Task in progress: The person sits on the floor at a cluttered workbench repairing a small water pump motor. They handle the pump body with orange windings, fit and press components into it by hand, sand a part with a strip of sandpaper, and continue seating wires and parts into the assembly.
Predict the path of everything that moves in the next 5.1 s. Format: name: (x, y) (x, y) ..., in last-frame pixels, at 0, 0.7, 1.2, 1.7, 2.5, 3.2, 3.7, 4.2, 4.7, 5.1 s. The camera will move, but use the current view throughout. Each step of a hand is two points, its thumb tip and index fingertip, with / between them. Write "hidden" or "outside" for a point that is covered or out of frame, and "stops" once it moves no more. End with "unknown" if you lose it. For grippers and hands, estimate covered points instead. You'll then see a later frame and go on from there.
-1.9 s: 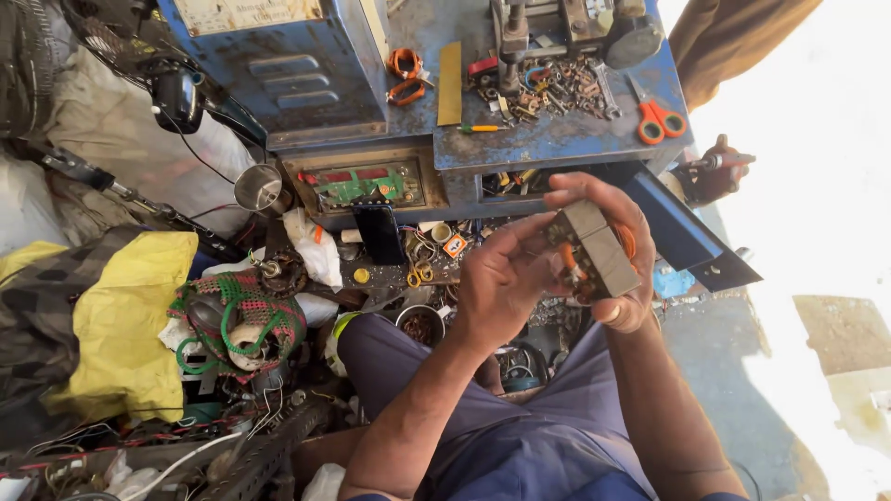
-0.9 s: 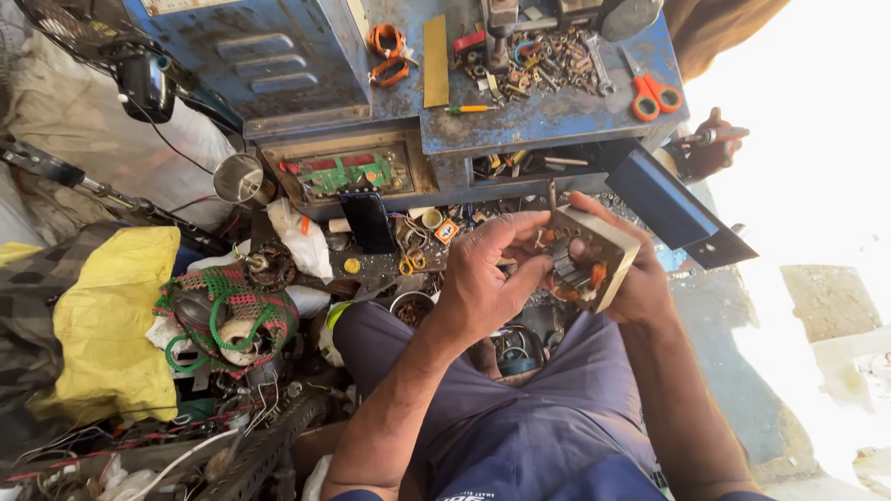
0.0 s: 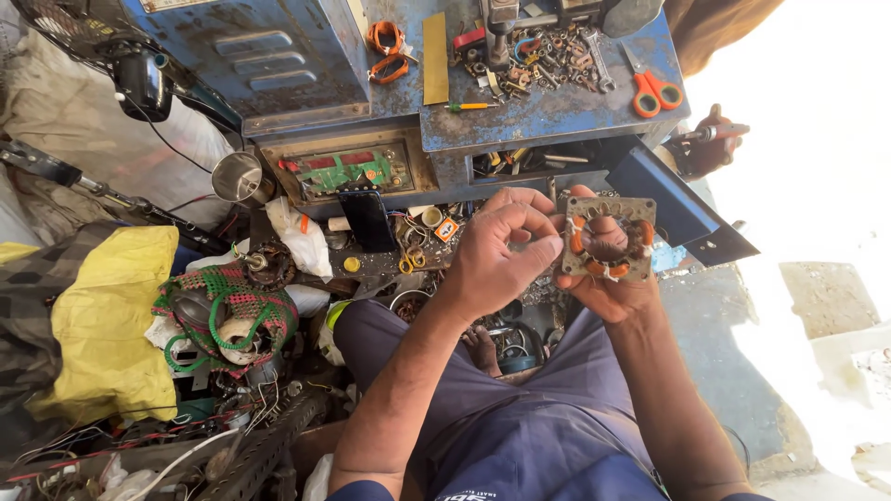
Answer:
square motor stator with orange windings: (610, 238) (617, 265) (640, 260) (645, 271) (646, 274) (615, 251) (600, 252) (592, 249) (583, 243) (578, 231)
left hand: (554, 246)/(553, 238) (567, 281)/(563, 244) (557, 293)/(555, 264) (549, 367)/(577, 341) (582, 255)/(578, 229) (572, 250)/(568, 225) (564, 229)/(565, 218) (557, 236)/(547, 211) (546, 239)/(547, 221) (542, 220)/(547, 212)
right hand: (585, 237)/(576, 192) (598, 255)/(583, 212) (623, 250)/(598, 206) (670, 251)/(603, 221) (679, 263)/(602, 232) (610, 236)/(594, 198) (594, 233)/(586, 201) (581, 243)/(582, 193) (570, 241)/(575, 193) (569, 227)/(565, 190)

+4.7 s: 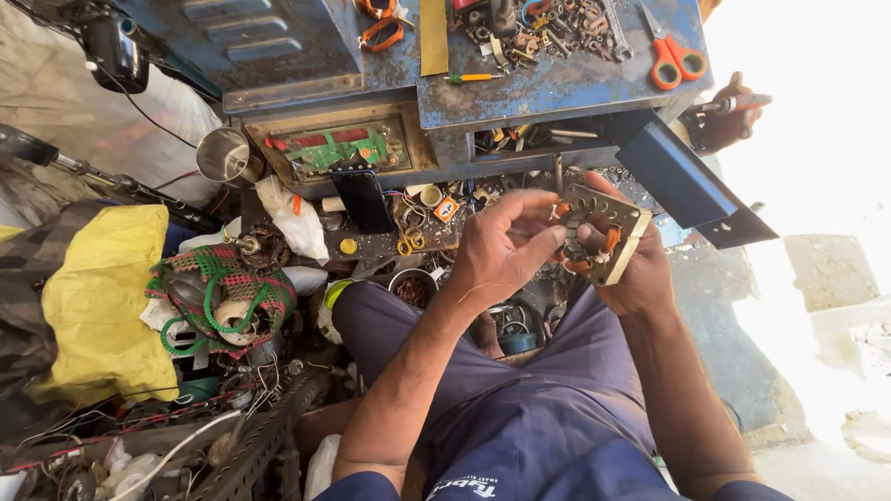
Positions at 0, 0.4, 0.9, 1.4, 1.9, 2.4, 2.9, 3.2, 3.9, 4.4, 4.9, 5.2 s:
square motor stator with orange windings: (600, 234) (596, 222) (586, 163) (602, 58) (597, 50) (579, 58) stops
orange copper wire coil: (377, 6) (377, 6) (377, 6) (417, 56) (465, 117) (525, 194) (512, 217) (539, 212) (555, 239) (542, 244) (540, 249) (531, 255)
left hand: (560, 230)/(562, 209) (557, 208)/(562, 200) (550, 154)/(553, 154) outside outside (516, 255)/(526, 231) (506, 257)/(486, 185) (518, 245)/(506, 195) (534, 263)/(521, 220) (517, 258)/(520, 235) (482, 250)/(496, 225) (509, 240)/(488, 172)
right hand: (585, 230)/(591, 177) (584, 214)/(580, 173) (561, 233)/(606, 96) (572, 108)/(611, 27) (591, 95)/(638, 15) (575, 166)/(530, 163) (551, 221)/(539, 197) (572, 220)/(557, 193) (608, 210)/(588, 208) (574, 262)/(565, 216) (569, 287)/(547, 261) (573, 271)/(547, 252)

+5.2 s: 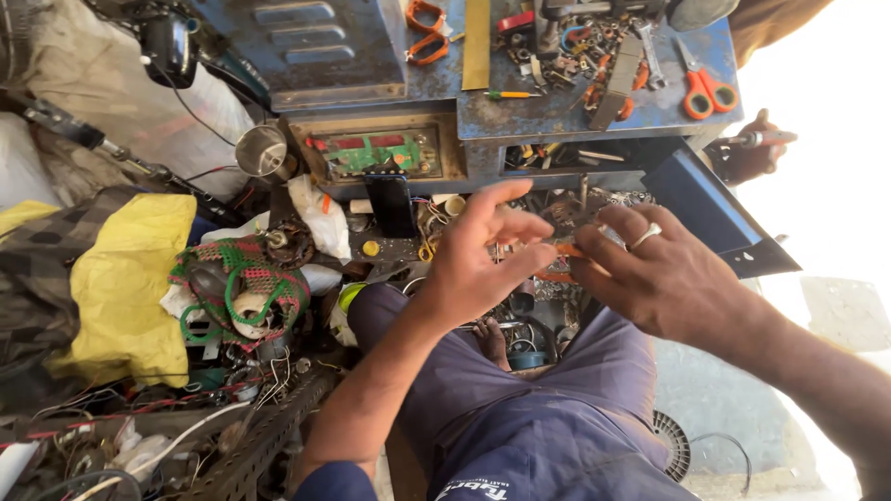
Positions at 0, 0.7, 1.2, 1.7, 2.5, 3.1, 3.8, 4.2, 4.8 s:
square motor stator with orange windings: (615, 82) (615, 82) (615, 82) (615, 82) (615, 82) (633, 95) (661, 258) (669, 279) (659, 273)
orange copper wire coil: (561, 263) (574, 231) (572, 233) (567, 233) (570, 123) (494, 268) (567, 263) (617, 281) (611, 274)
left hand: (541, 247)/(524, 182) (527, 240)/(526, 227) (552, 236)/(557, 208) (545, 235)/(555, 189) (553, 122)/(565, 119) (491, 265)/(505, 260) (562, 246)/(570, 231) (611, 272)/(616, 256) (590, 263)/(589, 262)
right hand: (599, 283)/(575, 263) (582, 257)/(575, 233) (599, 264)/(575, 237) (566, 248)/(567, 227) (672, 152)/(660, 152) (647, 87)/(653, 72) (646, 248)/(622, 200) (654, 272)/(614, 222) (659, 292)/(618, 224)

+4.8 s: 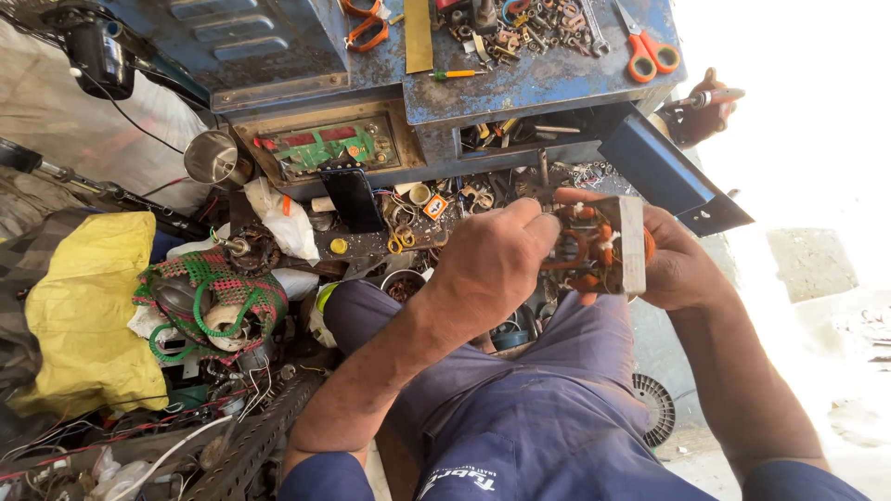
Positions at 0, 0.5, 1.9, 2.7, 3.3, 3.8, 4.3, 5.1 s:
square motor stator with orange windings: (607, 245) (605, 240) (596, 246) (585, 248) (591, 243) (585, 298) (565, 318) (564, 299)
orange copper wire coil: (565, 250) (556, 248) (570, 251) (552, 251) (560, 248) (554, 299) (541, 317) (539, 297)
left hand: (543, 242)/(542, 241) (551, 238)/(548, 225) (552, 278)/(553, 255) (545, 273)/(542, 247) (545, 271)/(549, 245) (531, 321)/(545, 310) (519, 336)/(523, 330) (521, 322)/(531, 305)
right hand: (613, 264)/(569, 199) (607, 251)/(562, 200) (615, 245)/(562, 204) (601, 239)/(552, 208) (592, 231)/(557, 208) (601, 295)/(555, 261) (578, 318)/(534, 287) (577, 297)/(538, 258)

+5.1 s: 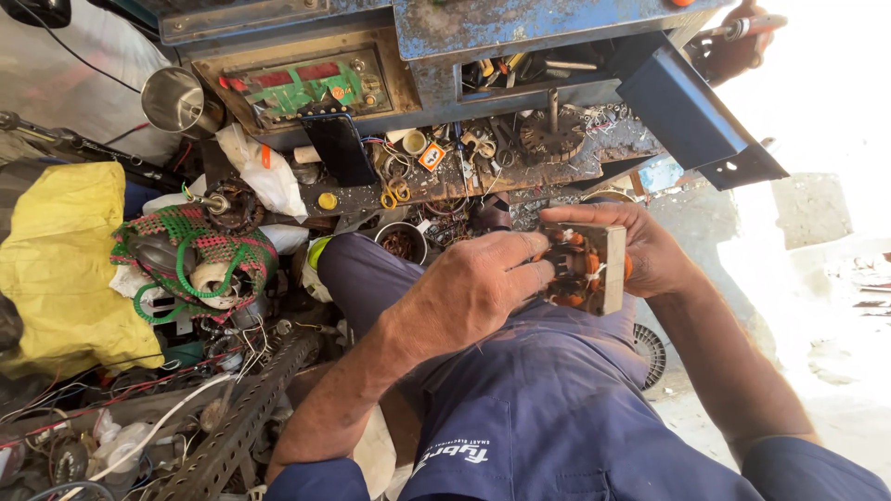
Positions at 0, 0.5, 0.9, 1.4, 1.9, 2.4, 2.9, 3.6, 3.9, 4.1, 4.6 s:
square motor stator with orange windings: (585, 267) (582, 256) (587, 246) (637, 96) (637, 6) (621, 16) (618, 15) (603, 26) (609, 13) (611, 9) outside
orange copper wire coil: (555, 264) (561, 251) (561, 243) (589, 100) (589, 6) hidden hidden (562, 29) (565, 15) hidden hidden
left hand: (535, 292)/(546, 273) (525, 269)/(543, 254) (537, 266)/(548, 246) (479, 45)/(473, 16) outside outside outside outside outside outside outside
right hand: (596, 262)/(551, 217) (569, 254)/(545, 213) (596, 235)/(556, 205) (647, 78)/(613, 63) outside outside outside (614, 11)/outside outside outside outside

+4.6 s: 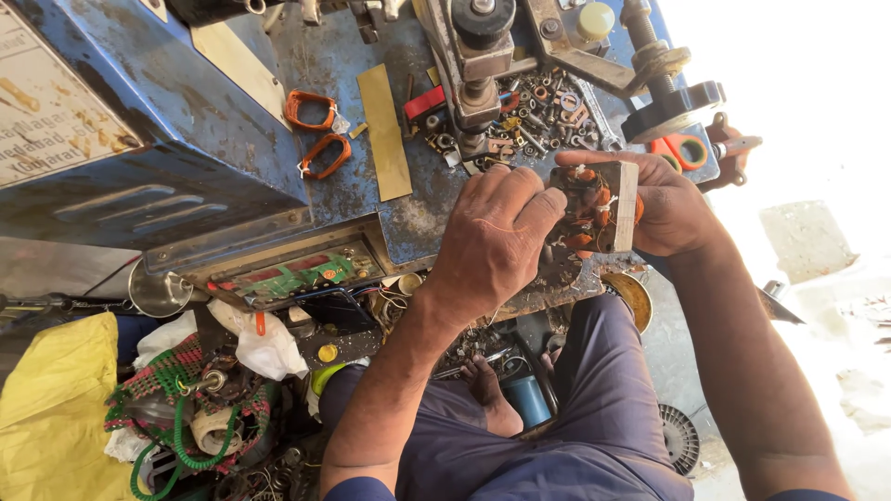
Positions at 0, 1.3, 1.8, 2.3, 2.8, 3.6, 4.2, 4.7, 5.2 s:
left hand: (548, 221)/(561, 194) (569, 207)/(563, 196) (563, 216)/(555, 212) (564, 208)/(558, 195) (548, 219)/(559, 213) (513, 201)/(522, 197) (548, 229)/(553, 219) (534, 227)/(544, 217) (539, 219)/(554, 199)
right hand: (607, 195)/(569, 160) (612, 189)/(570, 169) (617, 190)/(572, 174) (606, 193)/(564, 171) (608, 193)/(564, 178) (614, 190)/(565, 177) (584, 214)/(557, 177) (579, 214)/(554, 190) (582, 211)/(563, 179)

